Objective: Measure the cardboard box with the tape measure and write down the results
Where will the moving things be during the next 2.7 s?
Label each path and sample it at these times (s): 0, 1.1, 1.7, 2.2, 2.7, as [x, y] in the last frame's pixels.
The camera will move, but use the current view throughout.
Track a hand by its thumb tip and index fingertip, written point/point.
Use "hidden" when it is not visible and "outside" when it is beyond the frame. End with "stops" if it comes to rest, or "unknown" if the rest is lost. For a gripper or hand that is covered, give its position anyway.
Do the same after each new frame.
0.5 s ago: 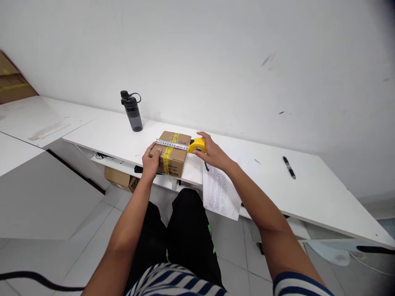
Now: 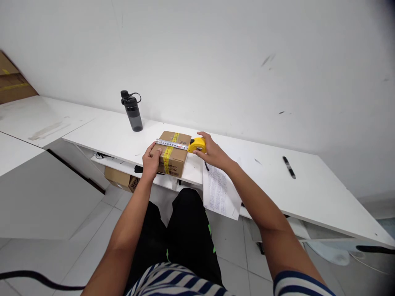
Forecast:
yellow tape measure: [197, 146] [195, 143] [171, 127] [195, 132] [163, 132]
left hand: [159, 149]/[155, 142] [159, 148]/[154, 142] [155, 149]/[154, 150] [154, 149]/[148, 144] [155, 142]/[157, 140]
right hand: [195, 151]/[195, 134] [192, 148]/[194, 127] [168, 131]/[173, 109] [194, 127]/[199, 122] [160, 135]/[164, 110]

